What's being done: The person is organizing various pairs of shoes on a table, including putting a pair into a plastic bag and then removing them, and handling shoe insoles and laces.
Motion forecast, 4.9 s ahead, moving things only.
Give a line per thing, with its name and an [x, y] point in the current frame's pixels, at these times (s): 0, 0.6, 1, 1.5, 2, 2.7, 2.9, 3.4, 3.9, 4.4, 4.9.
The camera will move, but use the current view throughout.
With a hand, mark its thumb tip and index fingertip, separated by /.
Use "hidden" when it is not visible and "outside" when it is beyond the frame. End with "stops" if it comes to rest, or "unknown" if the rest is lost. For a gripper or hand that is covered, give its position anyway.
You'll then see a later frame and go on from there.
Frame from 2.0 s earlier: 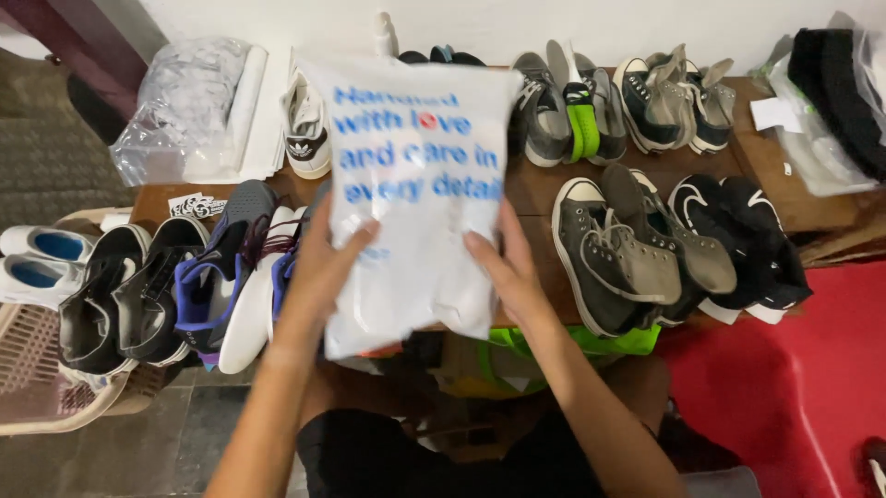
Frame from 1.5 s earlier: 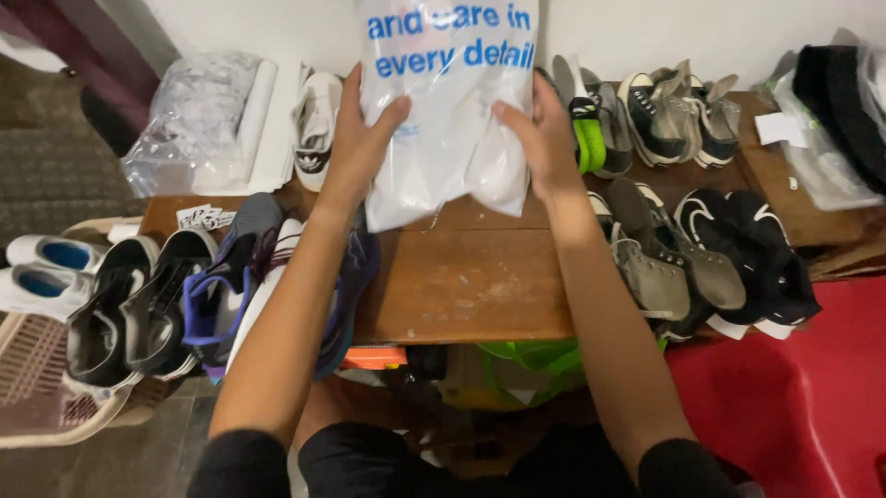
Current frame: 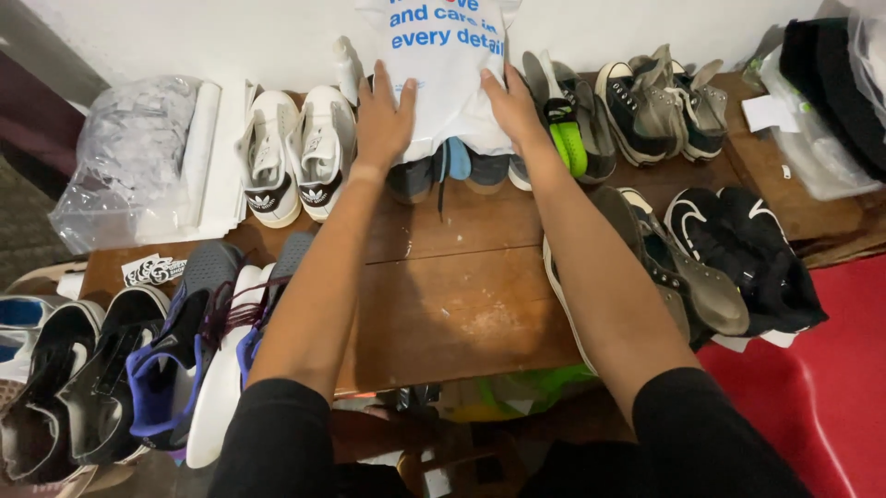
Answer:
white plastic bag with blue lettering: [443, 66] [430, 70] [425, 71] [425, 65] [434, 91] stops
gray and purple running shoe: [274, 297] [274, 297] [274, 297] [274, 297] [274, 297] [274, 297] [274, 297] [274, 297] [302, 360] [357, 391] [460, 371]
gray and purple running shoe: [183, 343] [183, 343] [183, 343] [183, 343] [183, 343] [183, 343] [183, 343] [183, 343] [198, 328] [247, 320] [424, 252]
red and white insole: outside outside outside outside outside outside outside outside [260, 337] [326, 349] [468, 320]
red and white insole: [221, 371] [221, 371] [221, 371] [221, 371] [221, 371] [221, 371] [221, 371] [221, 371] [249, 306] [310, 298] [454, 276]
maroon shoelaces: [235, 311] [235, 311] [235, 311] [235, 311] [235, 311] [235, 311] [235, 311] [235, 311] [253, 311] [309, 311] [440, 279]
left hand: [409, 80]/[376, 60] [393, 108]/[367, 91] [456, 133]/[441, 86] [425, 160]/[420, 96] [439, 174]/[430, 99] [479, 292]/[464, 234] [469, 313]/[461, 269] [333, 337]/[307, 325] [259, 376]/[225, 379] [292, 390]/[271, 374] [396, 319]/[391, 301]
right hand: [486, 69]/[490, 58] [482, 94]/[485, 68] [438, 112]/[432, 78] [490, 149]/[444, 102] [465, 178]/[451, 102] [466, 264]/[456, 240] [467, 302]/[459, 264] [455, 304]/[456, 269] [456, 306]/[458, 270] [464, 297]/[463, 268] [560, 269]/[536, 257]

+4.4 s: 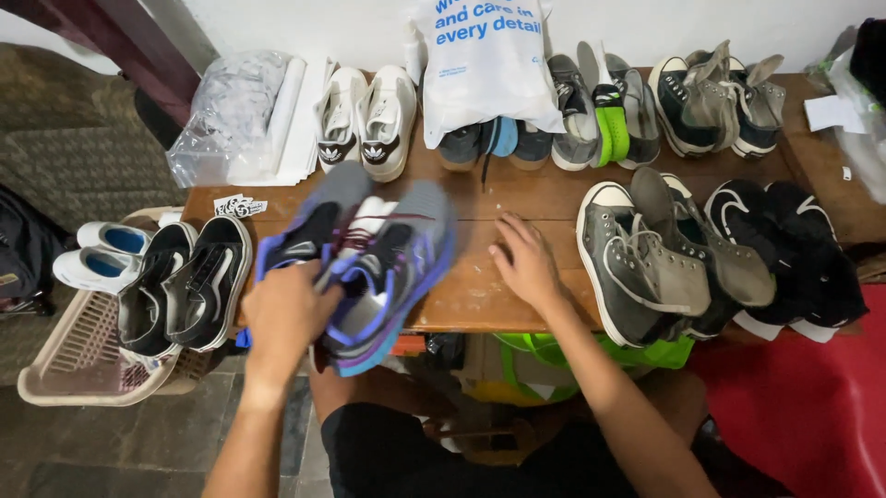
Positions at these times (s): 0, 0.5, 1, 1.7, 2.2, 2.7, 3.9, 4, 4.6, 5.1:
gray and purple running shoe: [390, 277] [478, 281] [469, 288] [451, 289] [420, 270] [424, 249] [423, 252] [425, 252] [423, 243] [386, 268]
gray and purple running shoe: [307, 235] [460, 199] [450, 203] [433, 203] [489, 236] [501, 247] [485, 291] [485, 291] [511, 252] [443, 251]
red and white insole: [371, 228] [488, 232] [466, 244] [441, 249] [446, 257] [456, 244] [501, 202] [533, 202] [547, 231] [488, 241]
red and white insole: [360, 221] [484, 221] [467, 233] [437, 236] [460, 244] [473, 241] [538, 168] [573, 168] [565, 218] [503, 228]
maroon shoelaces: [357, 235] [472, 226] [472, 234] [471, 241] [460, 256] [465, 252] [521, 229] [548, 227] [544, 266] [494, 255]
left hand: [337, 291]/[322, 279] [429, 251]/[427, 237] [424, 263]/[428, 221] [468, 312]/[402, 301] [436, 248]/[391, 223] [449, 225]/[406, 199] [432, 238]/[392, 206] [440, 238]/[393, 196] [487, 206]/[472, 208] [407, 204]/[406, 209]
right hand: [492, 248]/[494, 222] [583, 225]/[562, 213] [534, 208]/[524, 189] [458, 224]/[448, 187] [472, 258]/[503, 225] [498, 250]/[529, 218] [525, 248]/[534, 195] [551, 245]/[563, 198] [554, 280]/[562, 234] [494, 285]/[500, 238]

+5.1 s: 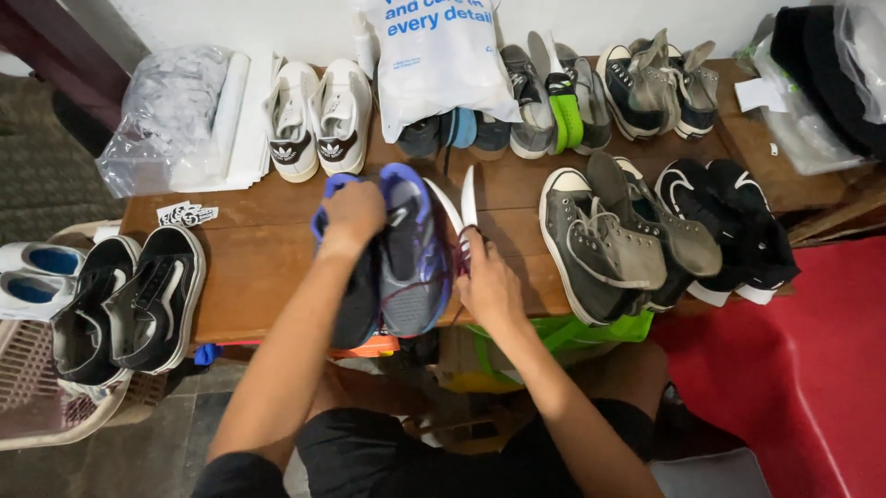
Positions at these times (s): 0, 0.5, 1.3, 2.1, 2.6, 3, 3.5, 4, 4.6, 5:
gray and purple running shoe: [353, 270] [289, 259] [302, 259] stops
gray and purple running shoe: [411, 249] [368, 246] stops
red and white insole: [455, 235] [454, 238] [455, 248] [435, 232] [453, 186] [462, 198] [472, 212] [482, 227] [468, 257] [476, 178]
red and white insole: [469, 221] [470, 227] [470, 244] [465, 222] [489, 178] [509, 167] [480, 177] [505, 219] [467, 225] [526, 168]
maroon shoelaces: [462, 249] [458, 251] [457, 253] [452, 236] [480, 201] [512, 195] [504, 192] [488, 212] [509, 245] [504, 207]
left hand: [370, 203]/[370, 208] [328, 199]/[323, 193] [500, 303]/[448, 276] [459, 281]/[432, 261] [483, 263]/[428, 225] [406, 230]/[370, 202] [491, 217]/[493, 200] [422, 155]/[436, 156] [312, 119]/[316, 106] [432, 204]/[439, 193]
right hand: [465, 279]/[467, 232] [452, 274]/[466, 227] [485, 260]/[480, 241] [497, 254]/[517, 244] [484, 240]/[512, 194] [530, 227]/[564, 185] [517, 232]/[543, 188] [524, 261]/[535, 220] [553, 257]/[565, 238] [555, 221]/[582, 199]

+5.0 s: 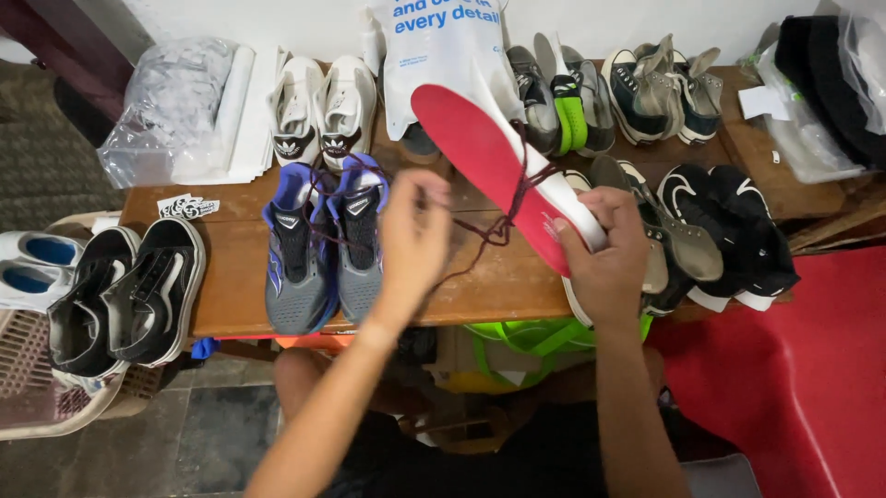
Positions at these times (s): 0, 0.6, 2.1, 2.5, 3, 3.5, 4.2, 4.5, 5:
red and white insole: [487, 173] [487, 201] [531, 209] [528, 207] [528, 207] [528, 207] [528, 207] [528, 207] [507, 210]
red and white insole: [533, 166] [500, 180] [549, 203] [544, 212] stops
maroon shoelaces: [509, 205] [492, 207] [512, 146] [514, 139] [482, 152] [433, 160] [454, 181] [454, 206] [456, 218]
left hand: [438, 200]/[445, 189] [475, 187]/[481, 194] [487, 44]/[494, 69] [496, 36]/[507, 59] outside/[425, 11] outside/[358, 49] [433, 182]/[436, 189] [448, 247]/[439, 248] [387, 207]/[383, 192]
right hand: [560, 220]/[588, 199] [546, 240]/[551, 211] [537, 266]/[543, 231] [551, 224]/[559, 191] [512, 244]/[498, 259] [502, 254]/[494, 277] [481, 136]/[469, 153] [474, 193]/[478, 193] [520, 237]/[547, 203]

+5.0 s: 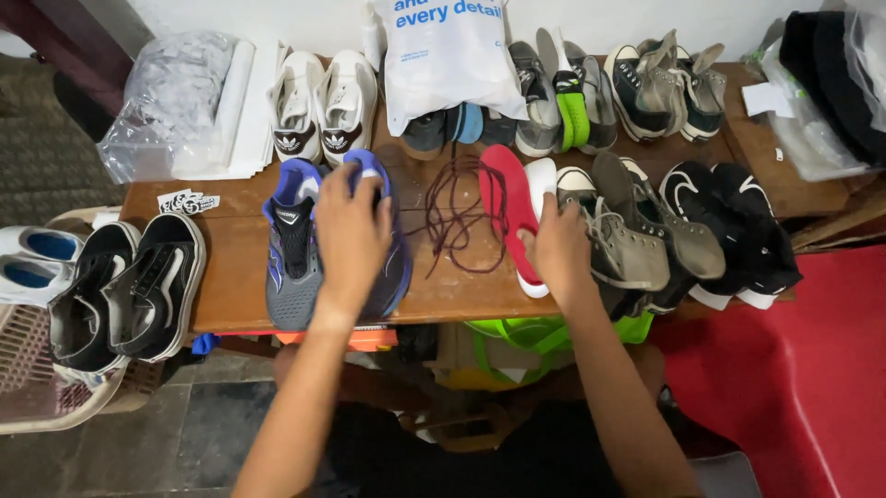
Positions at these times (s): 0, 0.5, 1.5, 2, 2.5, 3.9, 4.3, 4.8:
gray and purple running shoe: [374, 242] [374, 242] [374, 242] [373, 240] [424, 232] [454, 256] stops
red and white insole: [508, 208] [501, 198] [540, 168] [506, 213] [505, 210] [441, 123] [431, 130] [440, 150]
red and white insole: [540, 208] [539, 201] [576, 155] [531, 236] [520, 241] stops
maroon shoelaces: [457, 214] [457, 214] [482, 207] [471, 231] stops
left hand: [387, 204]/[383, 188] [377, 230]/[356, 193] [517, 254]/[516, 224] [403, 199]/[370, 181] [450, 189]/[437, 191] [460, 226]/[456, 214] [453, 224]/[457, 215] [453, 219]/[455, 210]
right hand: [521, 235]/[549, 200] [508, 251]/[545, 206] [559, 217]/[591, 170] [529, 242]/[545, 214] [497, 268]/[545, 224] [492, 39]/[474, 46] [444, 79]/[437, 61] [453, 122]/[448, 110]

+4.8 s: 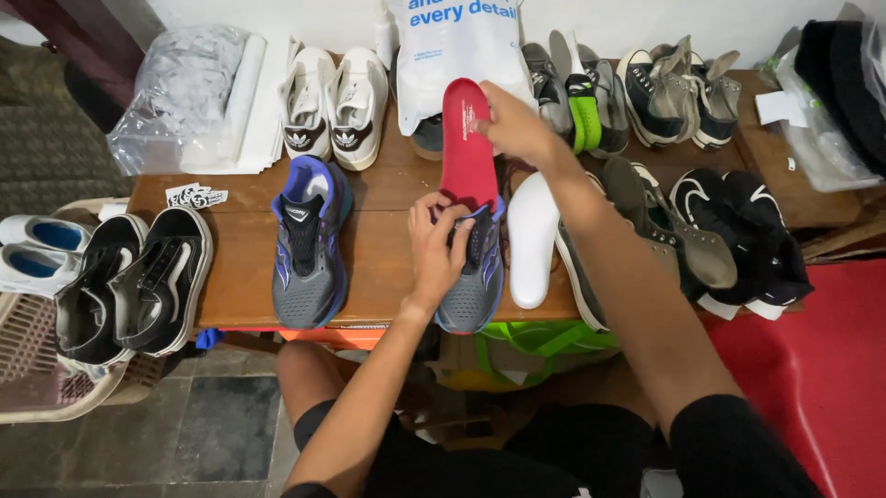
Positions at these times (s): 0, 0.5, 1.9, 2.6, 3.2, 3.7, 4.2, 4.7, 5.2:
gray and purple running shoe: [472, 259] [467, 254] [466, 255] [468, 253] [424, 250] [451, 232] [465, 232] [465, 230] [456, 228]
red and white insole: [468, 149] [469, 166] [470, 197] [460, 206] [472, 211] [474, 243] [471, 233] stops
left hand: [465, 219]/[467, 210] [454, 206]/[455, 178] [444, 191]/[446, 180] [448, 197]/[449, 175] [458, 196]/[466, 198] [482, 232]/[494, 210] [457, 221]/[461, 197] [453, 216]/[454, 201] [464, 216]/[464, 198]
right hand: [468, 121]/[463, 108] [472, 153]/[478, 145] [479, 193]/[468, 185] [475, 192]/[478, 201] [498, 229]/[498, 241] [465, 271]/[468, 283] [481, 290]/[469, 262] [486, 295]/[473, 273] [486, 292]/[478, 267]

